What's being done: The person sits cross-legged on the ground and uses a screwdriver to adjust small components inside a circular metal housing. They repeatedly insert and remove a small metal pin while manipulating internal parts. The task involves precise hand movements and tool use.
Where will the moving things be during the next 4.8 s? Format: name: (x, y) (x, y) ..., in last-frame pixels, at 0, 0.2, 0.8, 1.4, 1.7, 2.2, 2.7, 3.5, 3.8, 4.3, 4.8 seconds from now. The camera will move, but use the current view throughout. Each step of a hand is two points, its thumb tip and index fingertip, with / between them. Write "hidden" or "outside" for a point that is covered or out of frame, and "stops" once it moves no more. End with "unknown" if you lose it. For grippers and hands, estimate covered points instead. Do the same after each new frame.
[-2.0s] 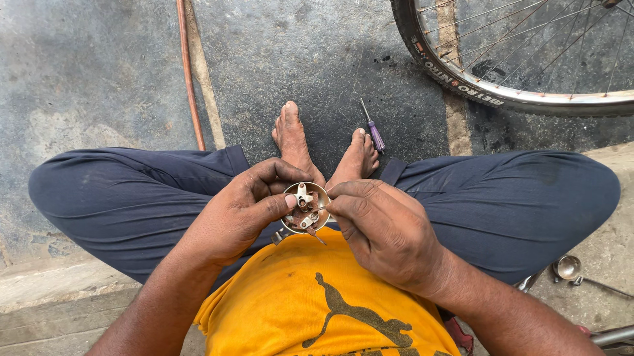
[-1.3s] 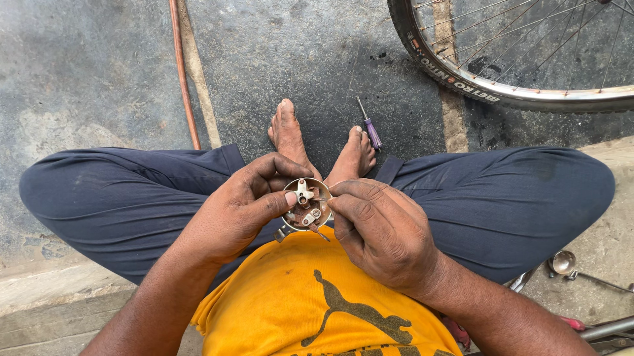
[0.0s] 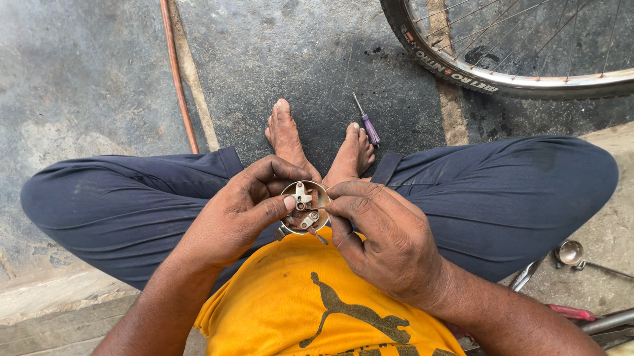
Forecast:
round metal bicycle bell housing: (304, 208) (306, 206) (308, 207) (310, 208) (309, 209) (312, 207) (317, 202) (300, 197) (302, 199) (304, 202) (306, 206)
small thin metal spring pin: (320, 208) (329, 203) (326, 203) (326, 200) (327, 198) (327, 195) (325, 193) (321, 190) (321, 196) (320, 197) (317, 201)
left hand: (296, 200)/(304, 179) (297, 200)/(306, 178) (300, 199)/(309, 181) (304, 200)/(312, 183) (303, 201)/(310, 182) (304, 200)/(313, 177) (311, 188)/(315, 162) (289, 187)/(302, 170) (294, 186)/(304, 172) (297, 188)/(310, 176) (299, 193)/(314, 182)
right hand: (333, 217)/(334, 205) (335, 214)/(338, 202) (337, 214)/(336, 201) (331, 221)/(336, 206) (332, 221)/(336, 207) (339, 207)/(341, 195) (350, 205)/(359, 197) (330, 202)/(335, 189) (331, 205)/(329, 193) stops

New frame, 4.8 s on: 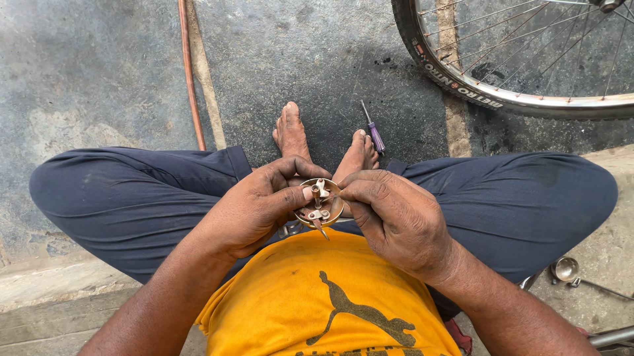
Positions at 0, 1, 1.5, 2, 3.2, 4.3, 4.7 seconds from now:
small thin metal spring pin: (333, 197) (339, 203) (339, 202) (335, 191) (340, 179) (336, 177) (341, 182)
left hand: (313, 189)/(326, 181) (314, 193)/(327, 178) (314, 193)/(328, 178) (310, 190)/(321, 164) stops
right hand: (345, 202)/(345, 191) (349, 211)/(351, 200) (351, 213)/(353, 202) (348, 202)/(352, 190) (344, 188)/(353, 180) (347, 182)/(348, 176) (353, 185)/(359, 180)

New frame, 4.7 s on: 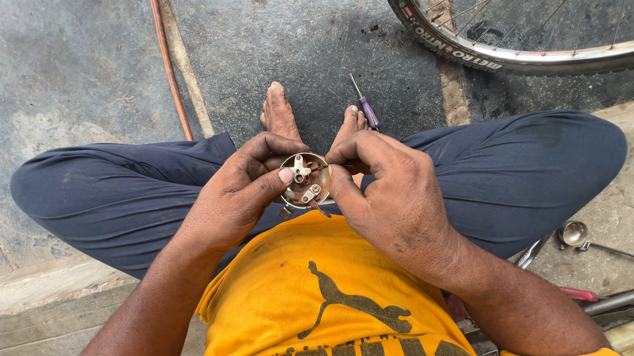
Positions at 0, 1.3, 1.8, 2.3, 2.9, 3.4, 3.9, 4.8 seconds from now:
round metal bicycle bell housing: (304, 180) (303, 179) (302, 179) (304, 180) (304, 178) (313, 177) (323, 172) (303, 189)
left hand: (292, 172)/(303, 153) (289, 170)/(298, 151) (288, 171)/(299, 150) (290, 171)/(301, 150) (287, 169)/(299, 150) (296, 173)/(303, 156) (309, 164)/(305, 143) (287, 178)/(306, 165)
right hand: (333, 171)/(339, 165) (323, 181)/(328, 168) (326, 181)/(335, 169) (328, 176)/(336, 166) (331, 168)/(336, 163) (330, 175)/(331, 164) (334, 167)/(336, 159) (330, 183)/(335, 172)

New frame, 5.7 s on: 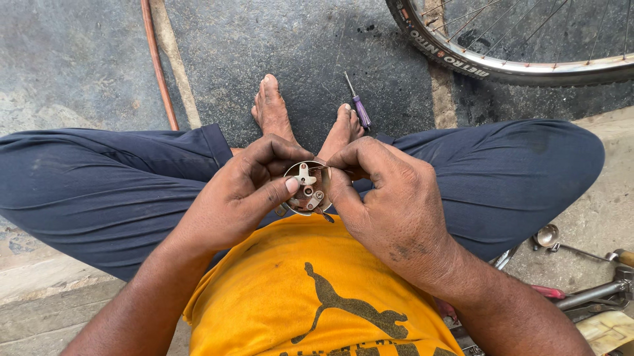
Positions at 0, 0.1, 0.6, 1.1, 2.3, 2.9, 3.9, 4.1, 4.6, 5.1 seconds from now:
round metal bicycle bell housing: (307, 188) (307, 188) (309, 183) (317, 177) (308, 188) (307, 188) (305, 188) (306, 188) (307, 190) (309, 193)
small thin metal spring pin: (319, 168) (319, 169) (323, 166) hidden (325, 182) (325, 184) (324, 179) (326, 177) (327, 182) (329, 182)
left hand: (299, 182)/(308, 161) (299, 181)/(308, 162) (296, 185)/(306, 157) (301, 197)/(305, 163) (296, 180)/(301, 160) (294, 179)/(303, 160) (294, 176)/(303, 157) (295, 176)/(304, 157) (298, 182)/(305, 160) (300, 184)/(310, 166)
right hand: (328, 176)/(339, 167) (327, 178)/(341, 170) (335, 172)/(343, 163) (342, 180)/(346, 166) (335, 195)/(338, 178) (337, 194)/(339, 178) (335, 194)/(338, 178) (337, 191)/(339, 175) (340, 196)/(339, 179) (338, 194)/(338, 180)

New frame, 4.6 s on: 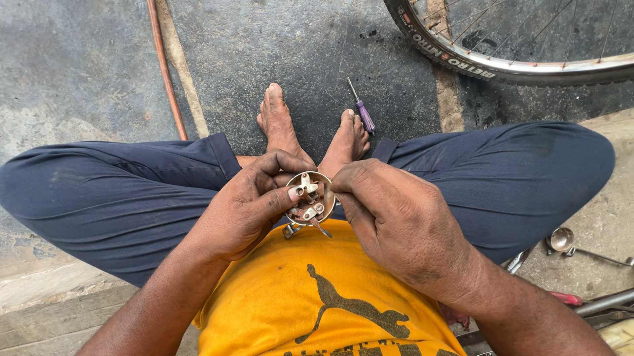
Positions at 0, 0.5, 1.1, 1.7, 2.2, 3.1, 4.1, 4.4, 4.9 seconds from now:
round metal bicycle bell housing: (310, 198) (312, 200) (313, 200) (315, 199) (306, 180) (295, 156) (260, 155) (266, 163) (276, 170)
small thin metal spring pin: (327, 190) (329, 190) (327, 191) (325, 188) hidden hidden (300, 146) (295, 125) (286, 88)
left hand: (301, 190)/(308, 168) (303, 191)/(313, 174) (305, 192)/(316, 174) (304, 188)/(317, 172) (296, 176)/(301, 155) (293, 152)/(289, 124) (250, 149)/(255, 138) (257, 156)/(263, 144) (258, 150)/(266, 133)
right hand: (340, 203)/(338, 187) (338, 202)/(337, 189) (336, 205)/(336, 192) (339, 195)/(337, 184) (378, 142)/(371, 136) (353, 135)/(339, 129) (345, 120)/(340, 115) (319, 136)/(318, 132) (305, 103)/(305, 96)

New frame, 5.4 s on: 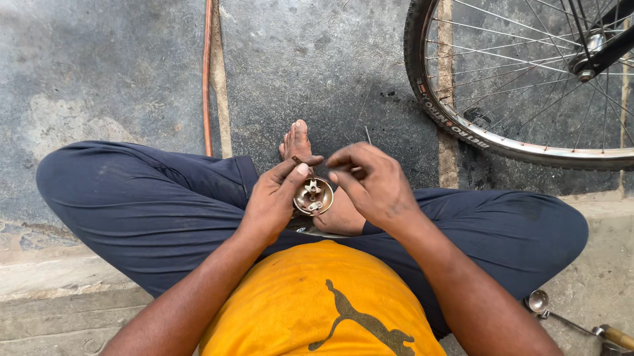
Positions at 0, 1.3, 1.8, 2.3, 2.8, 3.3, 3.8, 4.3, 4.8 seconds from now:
round metal bicycle bell housing: (313, 196) (320, 244) (319, 245) (319, 244) (320, 244) (322, 246) (323, 244) (325, 251) (324, 250)
small thin metal spring pin: (300, 162) (321, 238) (319, 238) (317, 237) hidden hidden hidden hidden hidden
left hand: (306, 168)/(321, 163) (299, 236)/(294, 231) (302, 234)/(297, 229) (310, 235)/(301, 229) (311, 235)/(300, 225) (317, 237)/(304, 228) (316, 236)/(310, 223) (319, 239)/(309, 234) (317, 239)/(305, 234)
right hand: (331, 179)/(329, 164) (330, 242)/(322, 227) (328, 238)/(322, 224) (326, 239)/(323, 225) (328, 242)/(321, 223) (332, 247)/(327, 228) (331, 246)/(321, 216) (334, 252)/(323, 229) (330, 246)/(317, 229)

